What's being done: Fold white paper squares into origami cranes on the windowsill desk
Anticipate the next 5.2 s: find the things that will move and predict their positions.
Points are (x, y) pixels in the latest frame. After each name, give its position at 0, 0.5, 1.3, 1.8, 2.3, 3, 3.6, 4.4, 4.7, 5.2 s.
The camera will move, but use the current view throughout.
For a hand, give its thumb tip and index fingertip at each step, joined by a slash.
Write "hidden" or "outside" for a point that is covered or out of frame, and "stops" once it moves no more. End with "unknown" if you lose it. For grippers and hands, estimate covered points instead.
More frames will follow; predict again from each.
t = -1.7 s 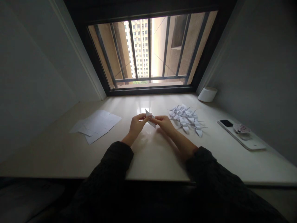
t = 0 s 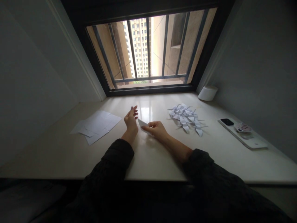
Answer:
partly folded white paper crane: (143, 125) (149, 119) (147, 119) (152, 114) (150, 117) (152, 114) (154, 117) stops
left hand: (135, 108)/(137, 108) (150, 113)/(151, 113) (145, 111)/(147, 112) (148, 114)/(149, 114) (146, 116)/(147, 117) (151, 115)/(152, 117) (153, 119)/(152, 121) (154, 120)/(153, 119) (153, 119)/(152, 119) (153, 117)/(152, 118)
right hand: (143, 125)/(147, 129) (148, 119)/(151, 125) (147, 120)/(151, 126) (151, 115)/(150, 118) (151, 116)/(151, 119) (153, 114)/(154, 119) (153, 114)/(153, 117) (160, 109)/(157, 114) (162, 107)/(157, 112) (159, 109)/(154, 113)

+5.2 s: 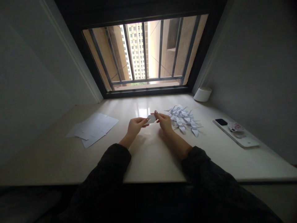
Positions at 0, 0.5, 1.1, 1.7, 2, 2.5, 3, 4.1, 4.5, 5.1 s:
left hand: (150, 119)/(149, 120) (152, 121)/(151, 121) (150, 120)/(149, 120) (146, 116)/(145, 117) (146, 117)/(143, 111) (147, 120)/(146, 115) (148, 119)/(147, 116) (147, 118)/(144, 113) (147, 119)/(145, 118) (146, 118)/(144, 117)
right hand: (156, 110)/(151, 114) (156, 111)/(151, 115) (157, 111)/(154, 114) (149, 120)/(150, 111) (149, 120)/(147, 115) (150, 119)/(148, 115) (151, 117)/(150, 115) stops

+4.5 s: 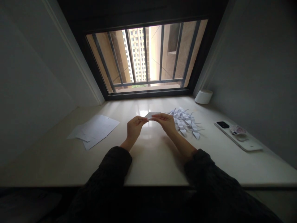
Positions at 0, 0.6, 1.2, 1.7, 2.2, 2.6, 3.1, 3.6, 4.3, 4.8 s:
left hand: (149, 120)/(146, 120) (147, 120)/(146, 119) (148, 120)/(146, 120) (148, 120)/(145, 120) (147, 119)/(144, 117) (147, 119)/(145, 118) (148, 119)/(146, 118) (148, 119)/(145, 116) (147, 119)/(145, 115) (145, 117)/(143, 112)
right hand: (152, 119)/(152, 116) (152, 117)/(152, 116) (153, 117)/(153, 115) (153, 117)/(153, 116) (151, 118)/(152, 116) (153, 117)/(153, 116) (153, 117)/(154, 115) (154, 117)/(154, 115) (154, 117)/(156, 116) (156, 116)/(158, 117)

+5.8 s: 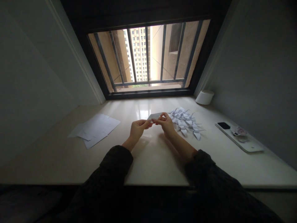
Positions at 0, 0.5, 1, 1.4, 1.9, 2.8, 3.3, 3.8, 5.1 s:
partly folded white paper crane: (154, 117) (153, 117) (151, 121) (148, 117) (148, 117) stops
left hand: (151, 120)/(151, 122) (150, 119)/(151, 122) (150, 120)/(150, 120) (147, 118)/(142, 115) (150, 120)/(149, 114) (148, 119)/(148, 118) stops
right hand: (153, 119)/(161, 117) (155, 117)/(162, 117) (153, 119)/(155, 115) (149, 122)/(149, 119) (152, 120)/(150, 116) (151, 120)/(151, 118) (151, 120)/(152, 117) stops

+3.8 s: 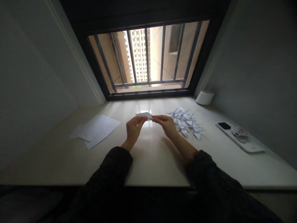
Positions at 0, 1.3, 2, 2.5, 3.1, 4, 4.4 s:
right hand: (152, 120)/(153, 117) (152, 121)/(154, 118) (153, 121)/(156, 120) (153, 119)/(156, 119) (152, 120)/(156, 121) (153, 120)/(159, 118) (152, 121)/(159, 118)

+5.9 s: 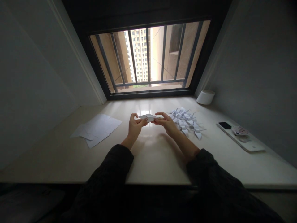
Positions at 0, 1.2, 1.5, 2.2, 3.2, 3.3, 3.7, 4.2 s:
left hand: (148, 118)/(138, 117) (151, 122)/(143, 111) (150, 118)/(149, 113) (150, 121)/(150, 118) (149, 119)/(147, 117) stops

